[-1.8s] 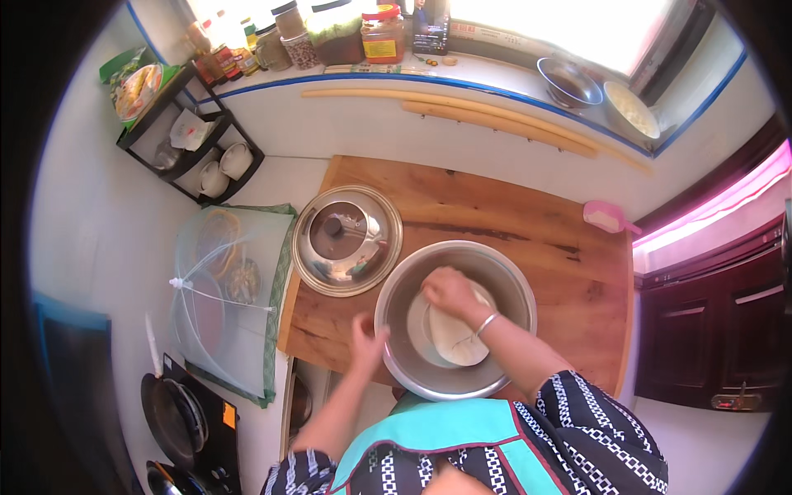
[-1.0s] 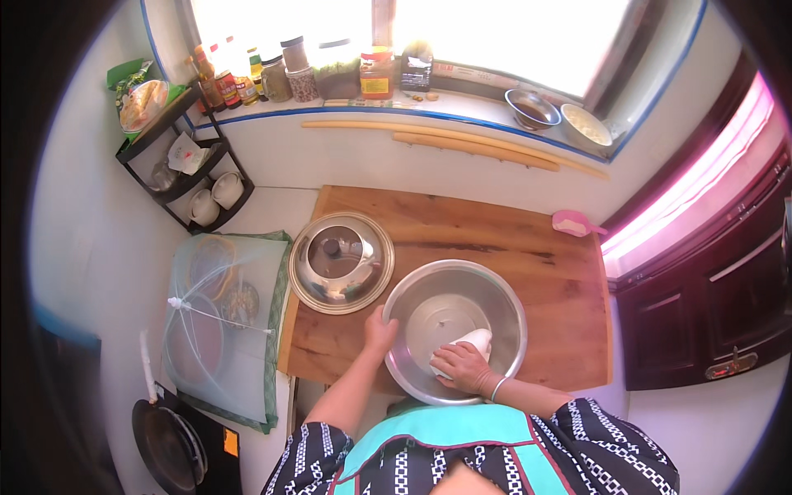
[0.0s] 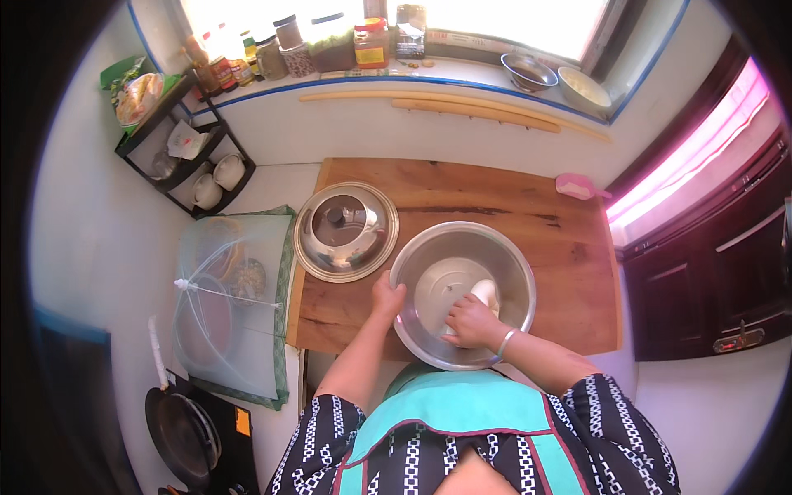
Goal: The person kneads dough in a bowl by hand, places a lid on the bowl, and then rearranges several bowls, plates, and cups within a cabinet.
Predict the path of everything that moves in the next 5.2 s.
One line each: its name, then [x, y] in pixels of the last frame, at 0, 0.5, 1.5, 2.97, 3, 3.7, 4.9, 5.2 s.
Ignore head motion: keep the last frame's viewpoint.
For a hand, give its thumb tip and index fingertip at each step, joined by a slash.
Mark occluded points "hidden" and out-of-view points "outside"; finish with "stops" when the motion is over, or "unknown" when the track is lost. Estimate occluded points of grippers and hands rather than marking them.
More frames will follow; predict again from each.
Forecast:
white dough ball: [474, 307] [461, 305] [463, 321] [465, 320] [464, 317] [461, 299] [448, 310] [475, 323]
right hand: [449, 337]/[455, 323] [431, 320]/[436, 312] [440, 312]/[438, 303] [448, 324]/[444, 313] [444, 321]/[440, 311] [445, 254]/[452, 259] [413, 280]/[422, 283] [451, 338]/[449, 323]

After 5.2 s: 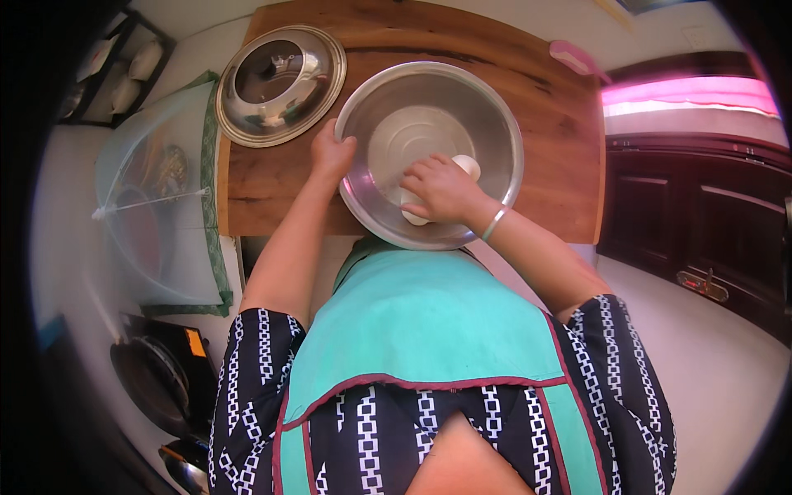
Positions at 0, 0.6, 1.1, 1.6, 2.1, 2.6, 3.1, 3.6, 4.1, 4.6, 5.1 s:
white dough ball: [441, 189] [416, 157] [420, 160] [426, 176] [409, 161] [445, 188] [417, 156] [425, 169] [426, 181] [414, 169] [446, 189]
left hand: [351, 137]/[347, 125] [347, 144]/[341, 135] [349, 129]/[341, 116] [351, 148]/[347, 136] [346, 149]/[339, 137] [352, 153]/[348, 139] [343, 166]/[333, 157] [353, 138]/[347, 124] [355, 160]/[348, 148] [352, 159]/[346, 148] [361, 169]/[354, 155]
right hand: [410, 208]/[408, 187] [373, 154]/[380, 149] [405, 111]/[407, 111] [395, 184]/[386, 171] [364, 143]/[371, 143] [430, 212]/[427, 194] [375, 154]/[381, 145] [419, 123]/[422, 124] [392, 180]/[385, 163] [372, 144]/[380, 139] [429, 198]/[422, 183]

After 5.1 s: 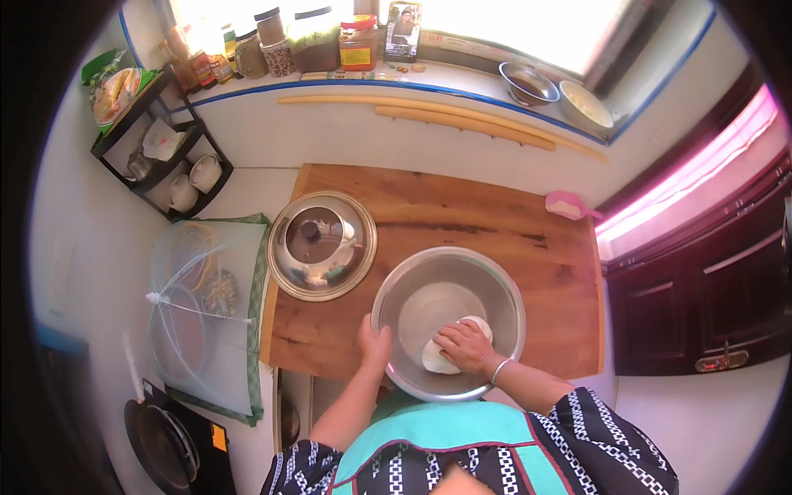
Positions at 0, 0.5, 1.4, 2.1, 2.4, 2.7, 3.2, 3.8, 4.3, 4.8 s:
large steel mixing bowl: [448, 324] [436, 307] [445, 324] [442, 312] [441, 320] [431, 307] [432, 313] [432, 320] [438, 317] [439, 326]
white dough ball: [457, 345] [437, 314] [442, 343] [453, 339] [449, 340] [427, 316] [442, 336] [431, 332] [438, 323] [448, 357]
left hand: [387, 327]/[381, 314] [377, 343]/[363, 334] [383, 314]/[379, 306] [377, 310]/[371, 302] [377, 324]/[370, 315] [373, 337]/[362, 331] [368, 299]/[361, 290] [370, 314]/[363, 308] [373, 329]/[363, 316] [376, 312]/[372, 302]
right hand: [443, 353]/[437, 341] [411, 284]/[404, 279] [416, 339]/[411, 328] [419, 351]/[424, 340] [429, 347]/[427, 340] [391, 314]/[396, 312] [426, 290]/[432, 297] [399, 330]/[396, 322] [446, 268]/[441, 270] [426, 365]/[422, 354]

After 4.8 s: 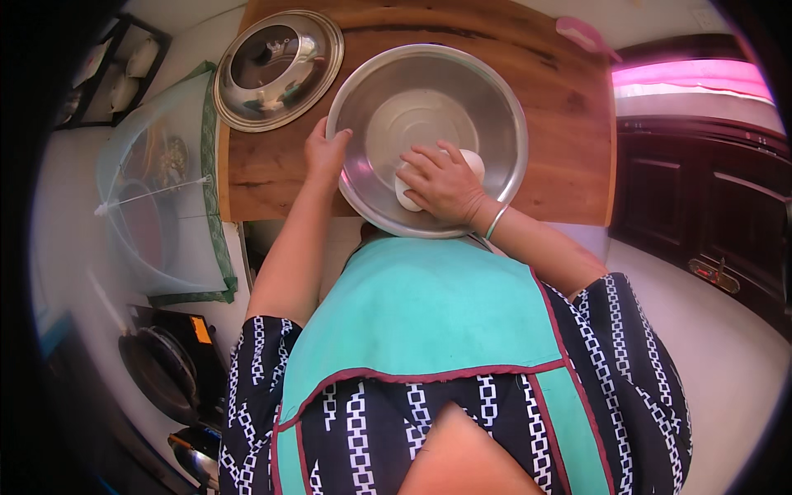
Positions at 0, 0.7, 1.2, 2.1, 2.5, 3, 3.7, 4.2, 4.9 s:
large steel mixing bowl: [427, 141] [421, 140] [425, 140] [418, 92] [418, 92] [424, 94] [427, 101] [399, 79] [330, 18]
white dough ball: [439, 179] [427, 170] [419, 145] [409, 114] [423, 103] [426, 106] hidden hidden hidden
domed steel lid with black knob: [277, 69] [277, 69] [277, 69] [276, 65] [281, 68] [328, 48] [421, 90] [395, 71] [328, 11]
left hand: [348, 131]/[342, 120] [340, 136]/[335, 126] [341, 134]/[336, 122] [283, 65]/[260, 48] [274, 60]/[260, 48] [318, 33]/[301, 9] [427, 82]/[420, 52] [404, 68]/[399, 36] [318, 8]/outside
right hand: [412, 189]/[407, 175] [414, 167]/[397, 135] [444, 170]/[426, 132] [427, 111]/[424, 85] [381, 113]/[376, 96] [475, 67]/[477, 51] [500, 113]/[510, 92] [469, 111]/[468, 98] [406, 44]/[424, 40]

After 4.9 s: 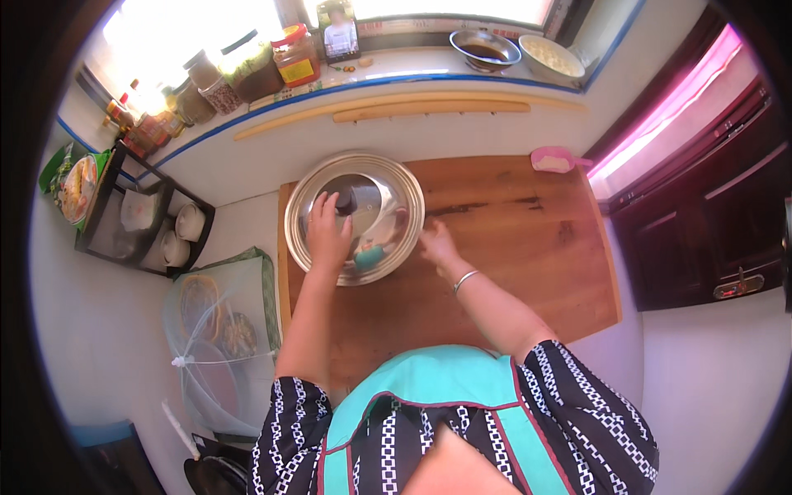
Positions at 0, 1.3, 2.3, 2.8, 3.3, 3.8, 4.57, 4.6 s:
left hand: [347, 218]/[336, 194] [496, 434]/[502, 411] outside outside outside outside stops
right hand: [418, 231]/[431, 220] [432, 432]/[420, 418] outside outside outside outside outside outside

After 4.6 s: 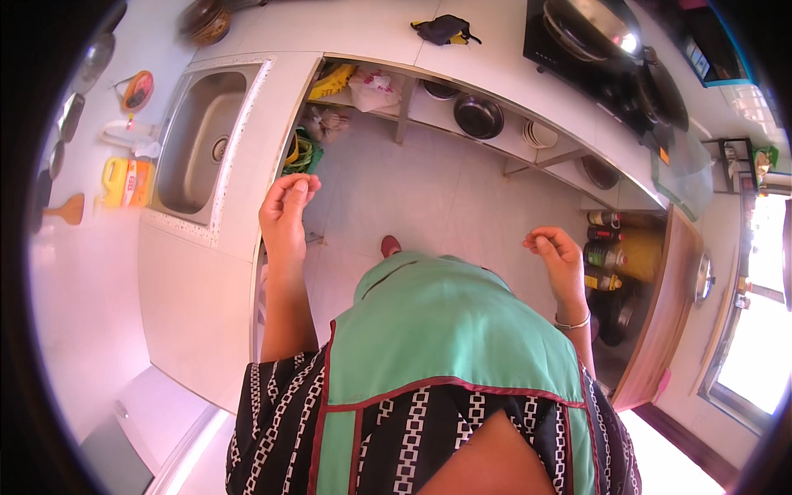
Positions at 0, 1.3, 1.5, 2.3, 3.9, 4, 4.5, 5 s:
left hand: [298, 182]/[307, 177] [312, 462]/[315, 458] [303, 472]/[306, 469] outside outside stops
right hand: [539, 239]/[533, 235] [455, 485]/[453, 481] outside/[437, 494] outside outside stops

